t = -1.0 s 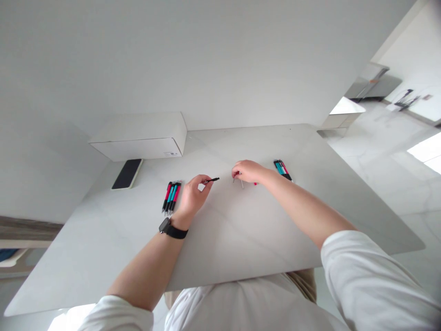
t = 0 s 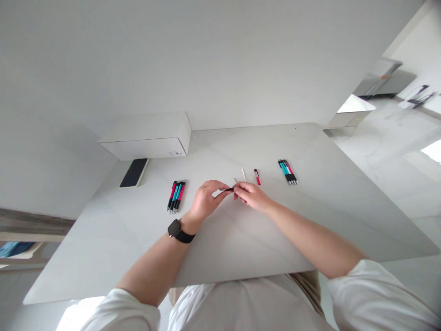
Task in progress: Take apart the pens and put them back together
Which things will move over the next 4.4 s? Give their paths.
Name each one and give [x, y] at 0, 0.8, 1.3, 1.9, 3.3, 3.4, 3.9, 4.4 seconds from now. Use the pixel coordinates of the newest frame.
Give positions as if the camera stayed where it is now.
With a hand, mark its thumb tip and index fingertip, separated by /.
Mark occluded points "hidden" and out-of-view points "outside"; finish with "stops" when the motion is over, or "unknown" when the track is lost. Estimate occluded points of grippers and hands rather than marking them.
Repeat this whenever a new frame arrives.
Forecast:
black pen grip section: [230, 189] [233, 190] [232, 189] [236, 185] [228, 180] stops
silver pen tip cone: [222, 190] hidden hidden [225, 188] [213, 185] [212, 185] hidden hidden
left hand: [229, 192]/[229, 189] [228, 192]/[229, 194] [227, 191]/[228, 191] [226, 190]/[228, 189] [215, 186]/[217, 185] [215, 186]/[216, 185] [215, 184]/[217, 183] [218, 183]/[220, 180]
right hand: [235, 189]/[232, 193] [239, 187]/[239, 197] [237, 189]/[236, 195] [239, 188]/[238, 186] [229, 175]/[236, 176] [235, 176]/[240, 177] [241, 189]/[241, 191] [238, 195]/[238, 197]

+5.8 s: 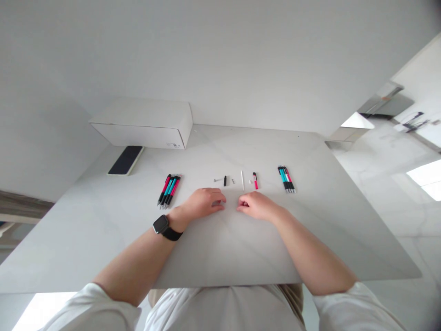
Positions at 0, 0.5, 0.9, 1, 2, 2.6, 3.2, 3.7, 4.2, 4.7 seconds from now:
black pen grip section: [225, 180] [225, 180] [225, 181] [224, 181] [237, 190] [235, 191] stops
silver pen tip cone: [217, 180] [217, 180] [219, 182] [220, 183] [227, 189] stops
left hand: [223, 205]/[226, 204] [214, 185]/[218, 175] [212, 183]/[214, 182] [211, 182]/[214, 181] [228, 191]/[227, 189] [228, 192]/[226, 190] stops
right hand: [239, 210]/[242, 211] [236, 200]/[237, 201] [231, 179]/[223, 180] [229, 180]/[223, 182] [241, 193]/[238, 190] [240, 194]/[237, 191] [242, 195]/[237, 194] [239, 195]/[238, 194] stops

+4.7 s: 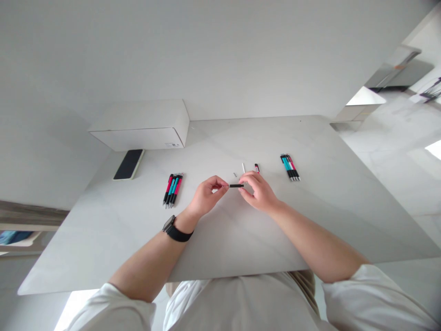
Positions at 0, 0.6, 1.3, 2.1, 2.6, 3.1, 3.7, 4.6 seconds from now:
black pen grip section: [236, 186] [235, 186] [225, 182] [229, 185] [231, 187] [231, 187] [230, 187] [228, 184]
silver pen tip cone: [227, 186] [226, 186] [218, 185] hidden hidden hidden hidden hidden
small metal spring: [235, 175] [235, 175] [233, 176] [239, 181] [239, 183] [237, 183] [236, 185] hidden

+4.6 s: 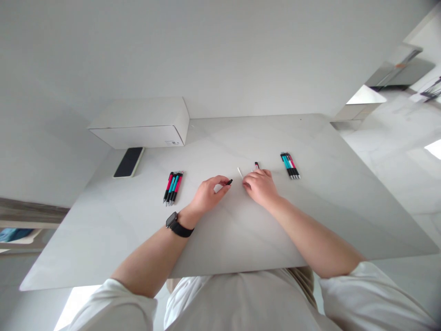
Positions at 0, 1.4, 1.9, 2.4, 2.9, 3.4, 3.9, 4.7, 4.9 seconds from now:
white ink refill: [241, 174] [248, 173] [247, 175] [242, 178] [240, 178] [239, 181] [238, 187] hidden hidden
red pen barrel with black clip: [257, 165] [257, 165] [257, 165] [257, 165] [257, 165] [257, 165] [263, 170] [239, 183] [238, 182]
right hand: [245, 184]/[244, 185] [246, 176]/[245, 177] [244, 178]/[244, 178] [240, 183]/[236, 176] [246, 177]/[244, 176] [269, 167]/[260, 165] [263, 176]/[262, 175] [243, 187]/[238, 185] [243, 185]/[240, 180]

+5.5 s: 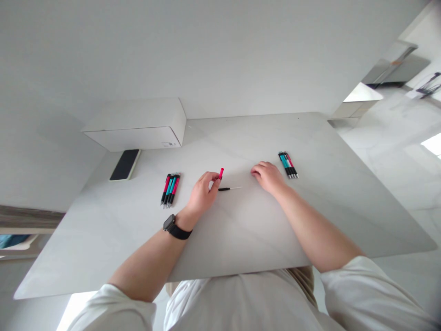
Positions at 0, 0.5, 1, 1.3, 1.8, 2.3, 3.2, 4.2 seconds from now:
red pen barrel with black clip: [220, 175] [226, 180] [230, 183] [231, 183] [232, 183] [232, 184] [250, 170] [242, 180]
small white click mechanism piece: [252, 173] [243, 174] [239, 178] [238, 180] [239, 181] hidden hidden hidden
left hand: [218, 181]/[220, 179] [223, 185]/[226, 183] [226, 187]/[229, 186] [226, 187]/[230, 186] [227, 188]/[230, 186] [228, 188]/[230, 186] [224, 188]/[226, 186] [222, 184]/[225, 182]
right hand: [254, 173]/[251, 174] [247, 175]/[244, 175] [241, 179]/[240, 179] [241, 180]/[239, 181] [241, 181]/[239, 181] [238, 186]/[236, 181] [250, 170]/[248, 167] [245, 182]/[240, 180]

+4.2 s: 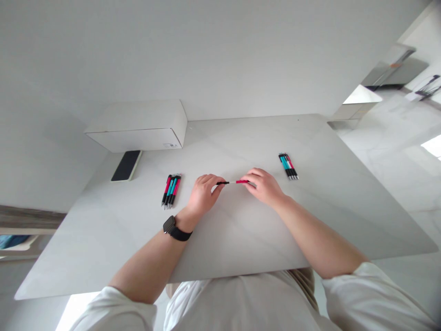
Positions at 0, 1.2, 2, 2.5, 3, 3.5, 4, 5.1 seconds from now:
black pen grip section: [223, 183] [226, 187] [229, 184] [228, 183] [230, 185] [228, 185] [230, 185] [257, 183]
silver pen tip cone: hidden [218, 187] [219, 185] [220, 183] [223, 185] [221, 185] [224, 186] [255, 190]
red pen barrel with black clip: [243, 182] [237, 187] [239, 184] [239, 183] [239, 185] [240, 184] [240, 185] [261, 169]
right hand: [246, 183]/[241, 182] [240, 188]/[235, 188] [243, 185]/[237, 184] [243, 184]/[238, 183] [242, 186]/[237, 185] [242, 186]/[237, 185] [242, 186]/[236, 185] [264, 163]/[264, 154]

